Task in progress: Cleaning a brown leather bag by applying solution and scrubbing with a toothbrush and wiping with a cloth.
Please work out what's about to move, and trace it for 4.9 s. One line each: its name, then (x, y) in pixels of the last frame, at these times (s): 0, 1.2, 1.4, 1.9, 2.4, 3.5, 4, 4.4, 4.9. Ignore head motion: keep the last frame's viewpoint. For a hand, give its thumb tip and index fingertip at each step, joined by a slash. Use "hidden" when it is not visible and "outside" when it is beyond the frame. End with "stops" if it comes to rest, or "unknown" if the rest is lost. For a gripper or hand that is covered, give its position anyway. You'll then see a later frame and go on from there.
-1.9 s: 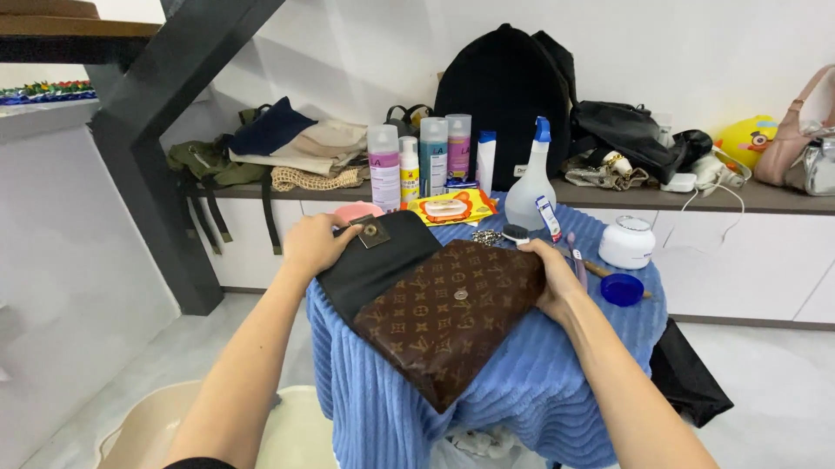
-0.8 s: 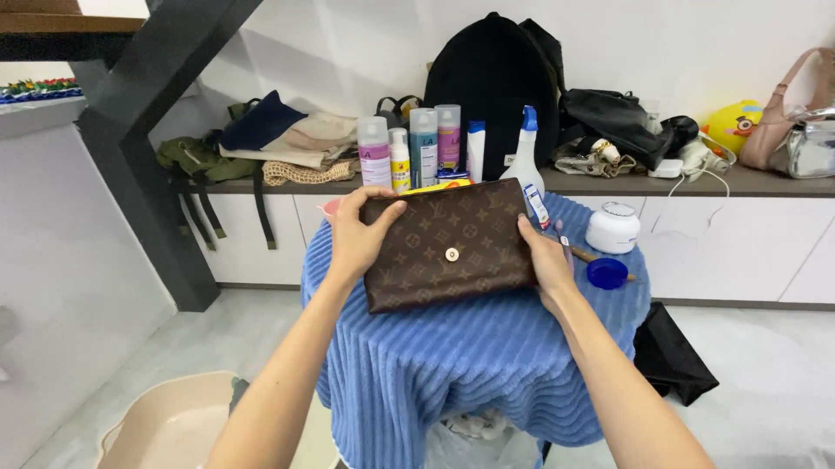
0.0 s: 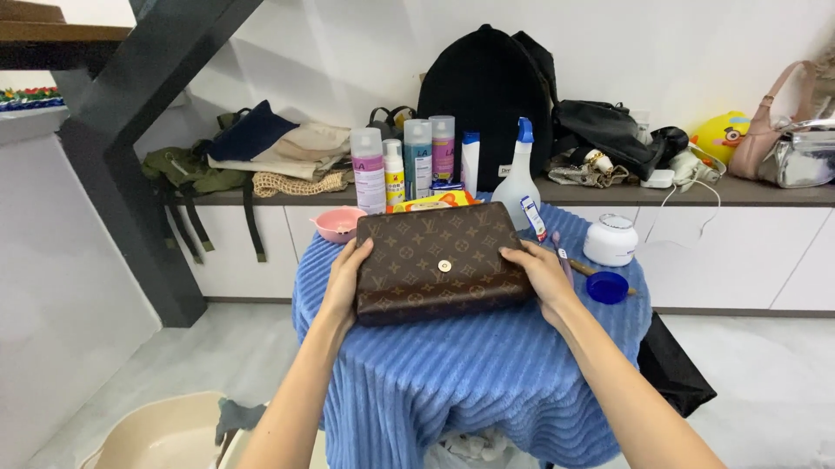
blue jar lid: (607, 287) (607, 287) (607, 287) (607, 287) (602, 288) (617, 223) stops
left hand: (372, 239)/(370, 234) (333, 234)/(323, 225) (360, 227)/(364, 229) (374, 250)/(364, 234) (368, 259)/(376, 244) (372, 257)/(378, 243) (372, 259)/(376, 243) (374, 255)/(369, 238) (377, 254)/(365, 236)
right hand: (500, 249)/(509, 242) (503, 250)/(511, 244) (501, 248)/(506, 243) (598, 249)/(600, 247) (593, 310)/(585, 264) (600, 237)/(612, 216) (598, 240)/(605, 215) (600, 233)/(601, 217) (591, 240)/(622, 199)

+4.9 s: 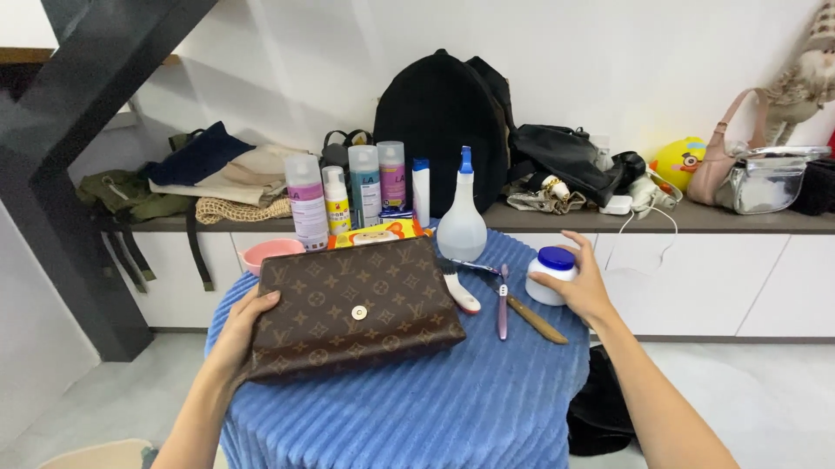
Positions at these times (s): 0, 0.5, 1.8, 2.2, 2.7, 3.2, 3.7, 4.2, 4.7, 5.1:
brown monogram leather bag: (355, 307) (354, 313) (348, 321) (348, 321) (348, 321) (342, 323) (373, 330) (367, 323) (310, 330) (321, 311)
blue jar lid: (556, 258) (539, 263) (479, 288) (481, 291) (555, 262) stops
white cream jar: (549, 280) (538, 280) (494, 320) (495, 336) (547, 283) stops
left hand: (279, 294)/(276, 271) (273, 280)/(266, 271) (474, 274)/(483, 261) (501, 288)/(485, 281) (307, 267)/(294, 274) (302, 299)/(298, 268) (325, 280)/(306, 262) (319, 284)/(313, 262) (291, 284)/(296, 278) (271, 250)/(292, 248)
right hand: (528, 276)/(562, 232) (510, 294)/(558, 222) (471, 350)/(503, 242) (472, 352)/(483, 253) (520, 277)/(564, 250) (435, 278)/(448, 262) (448, 288)/(451, 286) (448, 263)/(450, 280) (402, 273)/(436, 291) (429, 261)/(433, 274)

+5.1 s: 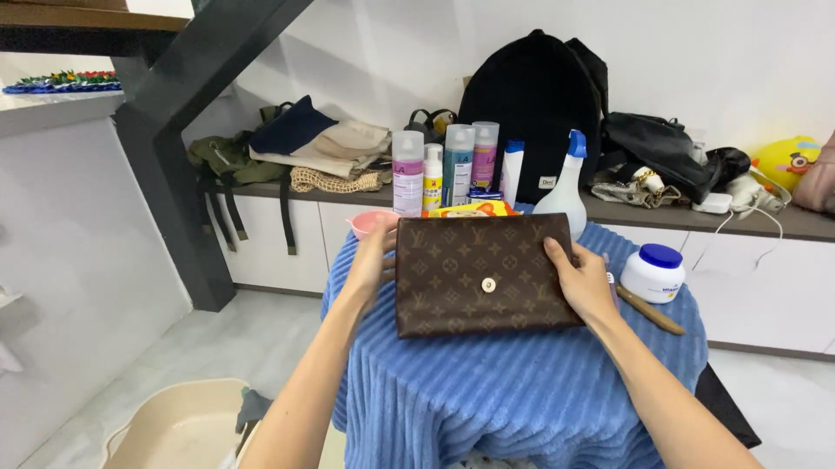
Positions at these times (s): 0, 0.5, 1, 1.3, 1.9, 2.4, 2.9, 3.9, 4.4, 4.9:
brown monogram leather bag: (485, 275) (491, 282) (494, 281) (507, 264) (489, 278) (486, 273) (482, 267) (479, 271) (488, 288) (484, 281)
left hand: (389, 221)/(400, 222) (431, 264)/(421, 265) (401, 297)/(423, 276) (419, 267)/(413, 269) (407, 249)/(415, 269) (396, 245)/(391, 249) (415, 243)/(409, 213) (416, 262)/(412, 273) (421, 295)/(413, 265) (417, 305)/(410, 278)
right hand: (544, 243)/(542, 257) (558, 244)/(552, 257) (576, 244)/(565, 257) (599, 239)/(582, 257) (560, 249)/(560, 241) (544, 248)/(546, 243) (561, 254)/(568, 236) (544, 261)/(541, 264) (533, 313)/(554, 261) (541, 316)/(554, 267)

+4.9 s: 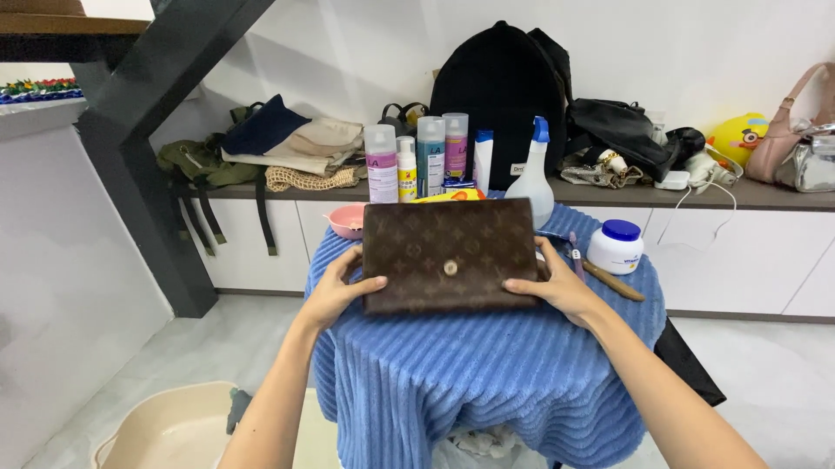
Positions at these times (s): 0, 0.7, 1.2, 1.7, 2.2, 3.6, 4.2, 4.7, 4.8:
brown monogram leather bag: (449, 257) (453, 274) (455, 276) (444, 256) (444, 261) (432, 273) stops
spray bottle with blue trigger: (531, 182) (531, 182) (531, 182) (531, 182) (531, 182) (523, 195) (539, 196) (540, 300) (566, 299)
left hand: (389, 284)/(382, 259) (373, 268)/(377, 247) (372, 265)/(369, 237) (373, 270)/(374, 262) (363, 266)/(355, 242) (324, 245)/(326, 238) (320, 249)/(324, 246) stops
right hand: (504, 286)/(515, 241) (500, 288)/(513, 261) (516, 259)/(511, 267) (487, 226)/(508, 252) (496, 232)/(503, 241) (513, 164)/(535, 142) (488, 137)/(492, 105) (459, 235)/(465, 235) (475, 233)/(486, 236)

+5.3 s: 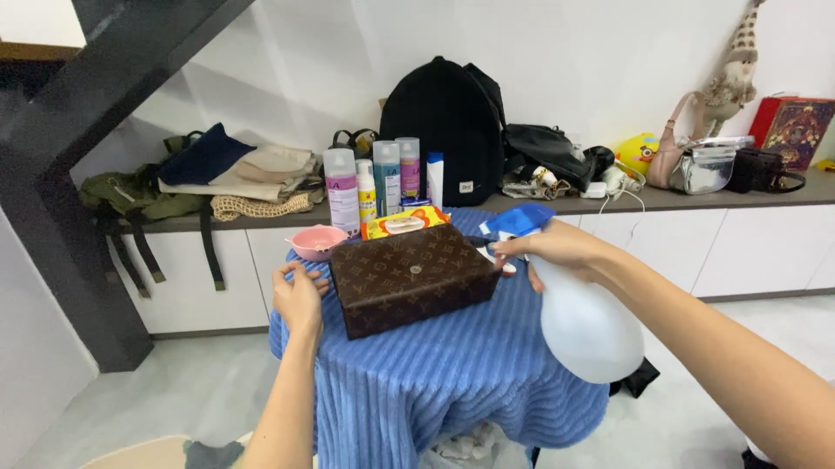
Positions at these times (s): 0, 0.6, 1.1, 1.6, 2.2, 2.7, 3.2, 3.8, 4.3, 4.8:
spray bottle with blue trigger: (581, 310) (539, 264) (503, 193) (499, 201) (510, 198) stops
blue and white soap packet: (503, 242) (503, 242) (503, 242) (503, 242) hidden hidden (506, 234) (491, 277) (491, 280) (498, 276)
purple toothbrush: (535, 255) (535, 255) (535, 255) (535, 255) hidden hidden hidden (533, 245) (539, 228) (572, 257)
left hand: (299, 267)/(299, 266) (304, 270)/(305, 264) (314, 267)/(318, 264) (318, 261)/(326, 261) (317, 262)/(325, 262) (289, 272)/(293, 268) (509, 241)/(480, 218) (506, 271)/(501, 262) (510, 287)/(506, 280) (502, 280)/(509, 300)
right hand: (496, 249)/(503, 260) (479, 186)/(486, 187) (502, 144)/(516, 142) (490, 178)/(512, 150) (502, 241)/(505, 240) (510, 235)/(508, 237) (528, 237)/(523, 233) (536, 270)/(543, 267) (551, 279)/(558, 248) (509, 285)/(512, 285)

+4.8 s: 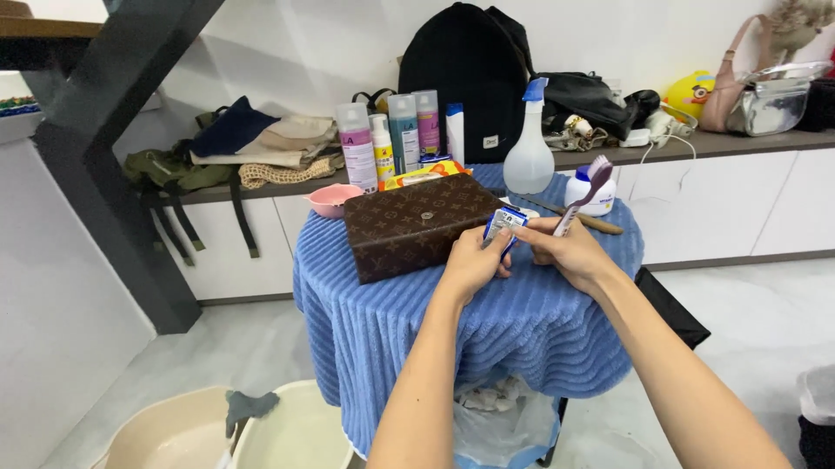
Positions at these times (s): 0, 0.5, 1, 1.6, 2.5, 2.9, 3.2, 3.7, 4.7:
blue and white soap packet: (505, 227) (500, 227) (487, 217) (477, 205) (474, 210) (473, 211) (475, 213) (456, 207) (548, 157)
purple toothbrush: (579, 201) (557, 212) (556, 185) (547, 255) (540, 262) (541, 261) (543, 263) (556, 239) (614, 166)
left hand: (506, 228)/(513, 248) (502, 232)/(503, 226) (486, 221)/(489, 210) (472, 219)/(474, 188) (472, 221)/(485, 193) (474, 220)/(487, 197) (478, 220)/(490, 200) (459, 221)/(464, 187) (537, 168)/(533, 157)
right hand: (511, 231)/(515, 232) (511, 236)/(511, 239) (548, 198)/(543, 219) (544, 259)/(537, 266) (533, 254)/(519, 259) (534, 252)/(520, 257) (532, 257)/(522, 258) (550, 231)/(536, 233) (590, 192)/(589, 191)

